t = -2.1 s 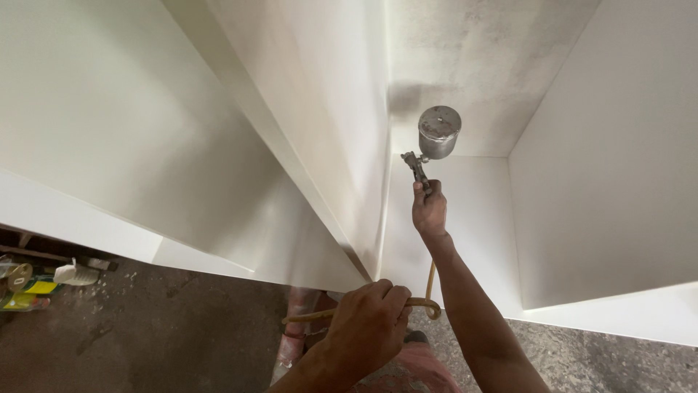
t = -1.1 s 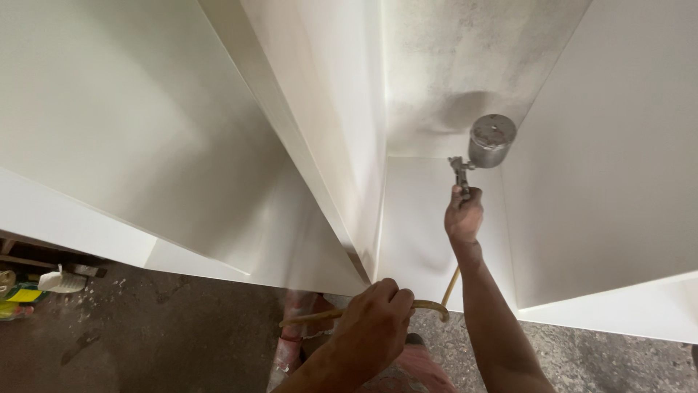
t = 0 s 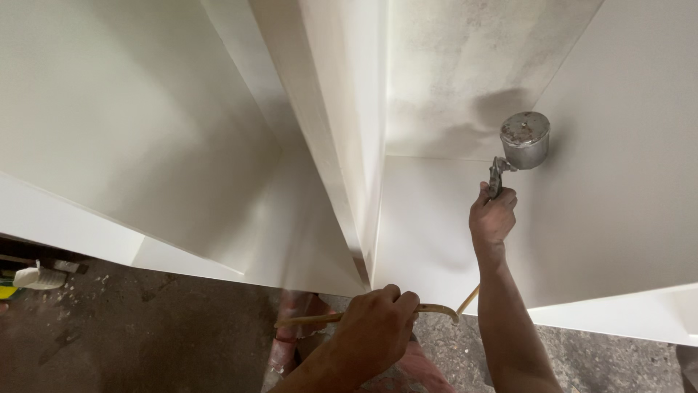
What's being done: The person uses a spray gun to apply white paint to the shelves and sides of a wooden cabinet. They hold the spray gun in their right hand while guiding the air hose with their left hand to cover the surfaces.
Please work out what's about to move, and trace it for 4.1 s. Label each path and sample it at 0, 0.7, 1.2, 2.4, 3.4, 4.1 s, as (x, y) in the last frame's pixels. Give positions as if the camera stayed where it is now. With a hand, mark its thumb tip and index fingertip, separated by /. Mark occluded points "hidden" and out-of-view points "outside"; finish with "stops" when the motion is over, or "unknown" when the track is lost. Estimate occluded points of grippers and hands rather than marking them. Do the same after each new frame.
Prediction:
metal spray gun with paint cup: (519, 156) (428, 146) (508, 152) (446, 139) (504, 148) (518, 151)
yellow air hose: (426, 308) (408, 303) (421, 310) (410, 304) (423, 297) (425, 302)
left hand: (413, 322)/(407, 317) (401, 315)/(393, 311) (413, 321)/(404, 318) (403, 314)/(395, 312) (415, 309)/(407, 303) (417, 310)/(410, 306)
right hand: (481, 185)/(498, 194) (411, 182)/(418, 188) (474, 183)/(488, 192) (422, 173)/(430, 180) (472, 178)/(478, 187) (478, 182)/(493, 190)

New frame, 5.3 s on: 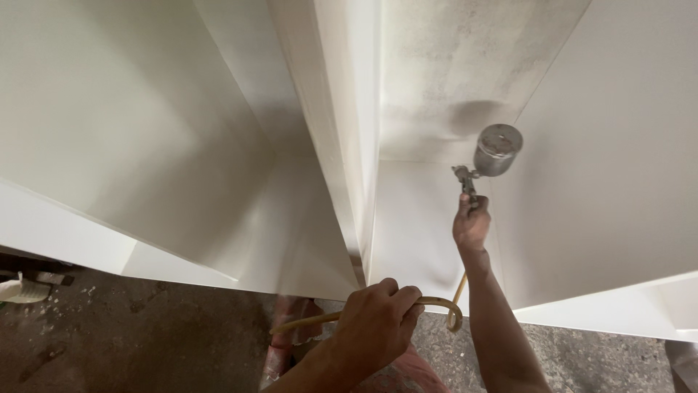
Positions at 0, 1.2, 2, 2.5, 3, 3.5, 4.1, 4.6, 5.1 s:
metal spray gun with paint cup: (489, 164) (528, 171) (436, 145) (515, 151) (456, 139) (454, 136) (515, 137) (427, 128) (496, 138)
yellow air hose: (428, 301) (405, 297) (399, 294) (411, 298) (404, 296) (405, 298) (410, 300) (399, 297) (406, 300)
left hand: (421, 310)/(413, 305) (398, 306)/(389, 304) (393, 303)/(380, 304) (403, 308)/(389, 310) (399, 304)/(385, 305) (399, 308)/(388, 306) (402, 311)/(391, 310) (392, 307)/(381, 307) (399, 310)/(389, 309)
right hand: (463, 193)/(470, 202) (486, 197)/(492, 203) (414, 179)/(423, 186) (477, 180)/(489, 190) (431, 174)/(439, 181) (430, 172)/(440, 177) (475, 168)/(487, 177) (407, 167)/(417, 172) (460, 169)/(471, 176)

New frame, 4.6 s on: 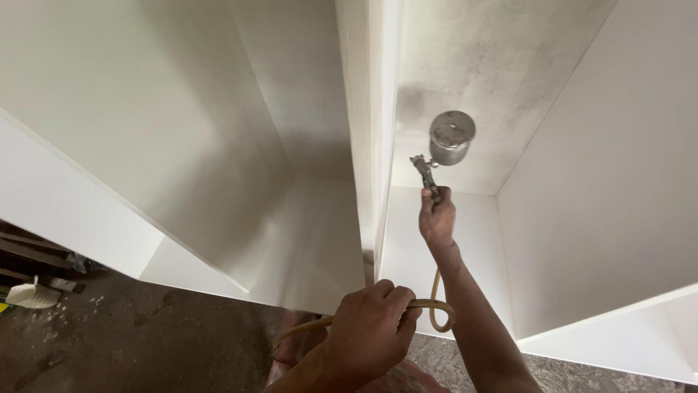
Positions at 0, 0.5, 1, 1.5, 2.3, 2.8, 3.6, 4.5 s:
metal spray gun with paint cup: (444, 153) (509, 165) (498, 162) (443, 153) (549, 154) (500, 182) (550, 137) (553, 127)
yellow air hose: (422, 303) (429, 307) (432, 307) (426, 307) (436, 310) stops
left hand: (416, 313)/(404, 313) (422, 316)/(411, 316) (425, 317)/(415, 314) (421, 317)/(410, 314) (427, 322)/(417, 318) (425, 322)/(420, 317) (418, 321)/(416, 309) (416, 324)/(416, 308)
right hand: (424, 188)/(432, 194) (474, 192)/(484, 200) (468, 191)/(476, 197) (426, 189)/(434, 191) (501, 184)/(521, 191) (475, 212)/(496, 222) (509, 173)/(529, 182) (514, 163)/(533, 175)

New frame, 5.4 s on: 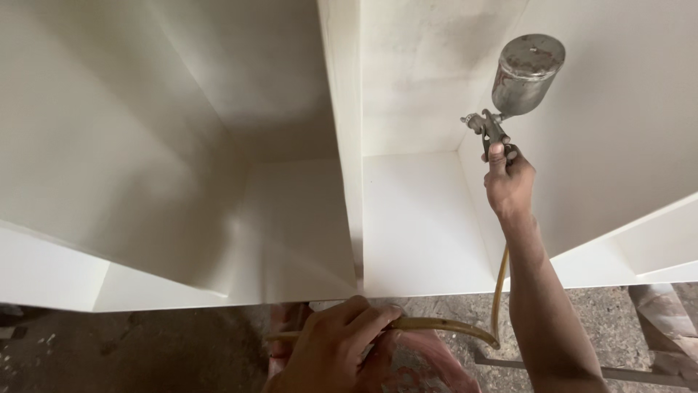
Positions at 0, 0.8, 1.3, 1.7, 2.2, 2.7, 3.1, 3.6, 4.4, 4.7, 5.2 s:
metal spray gun with paint cup: (515, 98) (420, 153) (458, 135) (436, 120) (511, 115) (440, 106) (428, 104) (518, 111) (479, 103) (517, 96) (509, 101)
yellow air hose: (420, 323) (438, 309) (423, 290) (415, 287) (419, 281) (410, 279) (413, 280) (424, 279) (416, 271) (414, 269) (416, 275)
left hand: (397, 334)/(399, 311) (420, 327)/(417, 308) (407, 302)/(399, 289) (405, 298)/(400, 283) (408, 293)/(401, 278) (401, 291)/(395, 276) (404, 291)/(398, 277) (415, 289)/(410, 277) (405, 281)/(398, 269) stops
right hand: (493, 139)/(487, 158) (441, 169)/(450, 199) (443, 171)/(432, 182) (418, 156)/(418, 165) (471, 145)/(480, 158) (416, 145)/(422, 154) (409, 147)/(417, 153) (475, 142)/(485, 156) (448, 142)/(459, 149) (473, 129)/(485, 144) (468, 135)/(471, 142)

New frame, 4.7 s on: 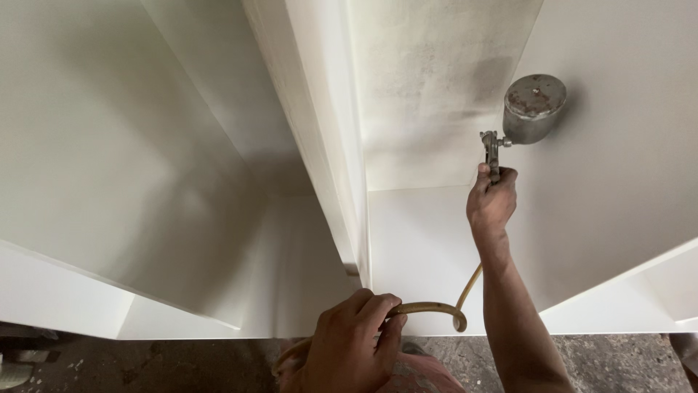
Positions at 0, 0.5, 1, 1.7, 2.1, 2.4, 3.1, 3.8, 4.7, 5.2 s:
metal spray gun with paint cup: (522, 129) (513, 135) (427, 128) (465, 118) (417, 111) (492, 106) (456, 106) (495, 98) (415, 102) (516, 100)
right hand: (479, 162)/(493, 176) (472, 168)/(479, 174) (410, 171)/(421, 175) (438, 157)/(451, 162) (401, 157)/(412, 161) (458, 147)/(474, 155) (430, 151)/(442, 154) (464, 140)/(475, 148) (399, 151)/(409, 152) (472, 141)/(483, 151)

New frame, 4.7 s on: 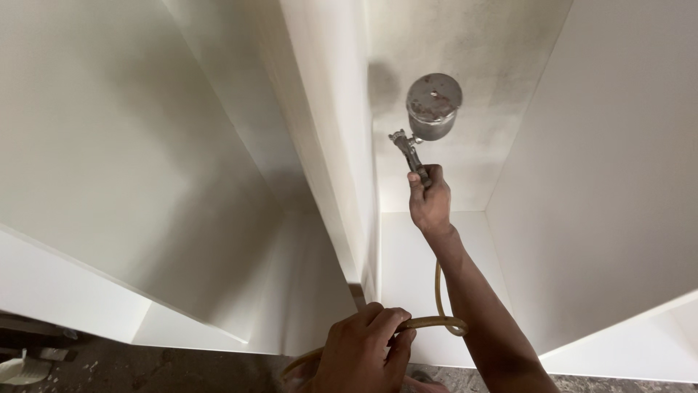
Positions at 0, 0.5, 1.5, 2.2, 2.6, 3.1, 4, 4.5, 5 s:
metal spray gun with paint cup: (428, 127) (524, 128) (475, 115) (470, 113) (461, 107) (551, 107) (487, 97) (532, 96) (440, 76)
yellow air hose: (419, 322) (425, 323) (424, 322) (425, 319) (422, 319) (424, 315) (423, 312) (422, 309) (421, 306)
left hand: (409, 334)/(405, 322) (415, 334)/(411, 323) (415, 333)/(410, 321) (415, 330)/(411, 317) (412, 328)/(407, 315) (413, 326)/(407, 313) (409, 322)/(403, 311) (411, 319)/(405, 307) (407, 318)/(403, 304)
right hand: (410, 172)/(420, 173) (482, 165)/(493, 176) (445, 159)/(455, 164) (442, 159)/(450, 164) (436, 153)/(444, 157) (502, 145)/(504, 159) (454, 143)/(463, 149) (486, 136)/(491, 147) (417, 132)/(425, 137)

